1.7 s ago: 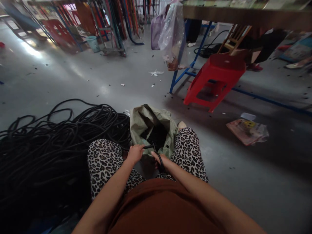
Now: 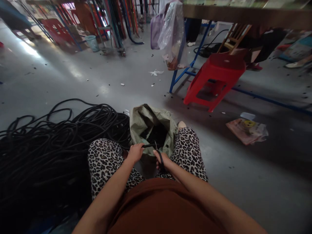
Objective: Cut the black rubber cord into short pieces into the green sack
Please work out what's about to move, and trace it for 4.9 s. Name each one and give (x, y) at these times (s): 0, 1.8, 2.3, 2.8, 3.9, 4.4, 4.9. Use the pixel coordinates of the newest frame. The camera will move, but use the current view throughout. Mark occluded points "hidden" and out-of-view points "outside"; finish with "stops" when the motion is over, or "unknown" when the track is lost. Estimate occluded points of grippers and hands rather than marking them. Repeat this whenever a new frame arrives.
black-handled scissors: (160, 156) hidden hidden (167, 156) (166, 156) (164, 155) (161, 154)

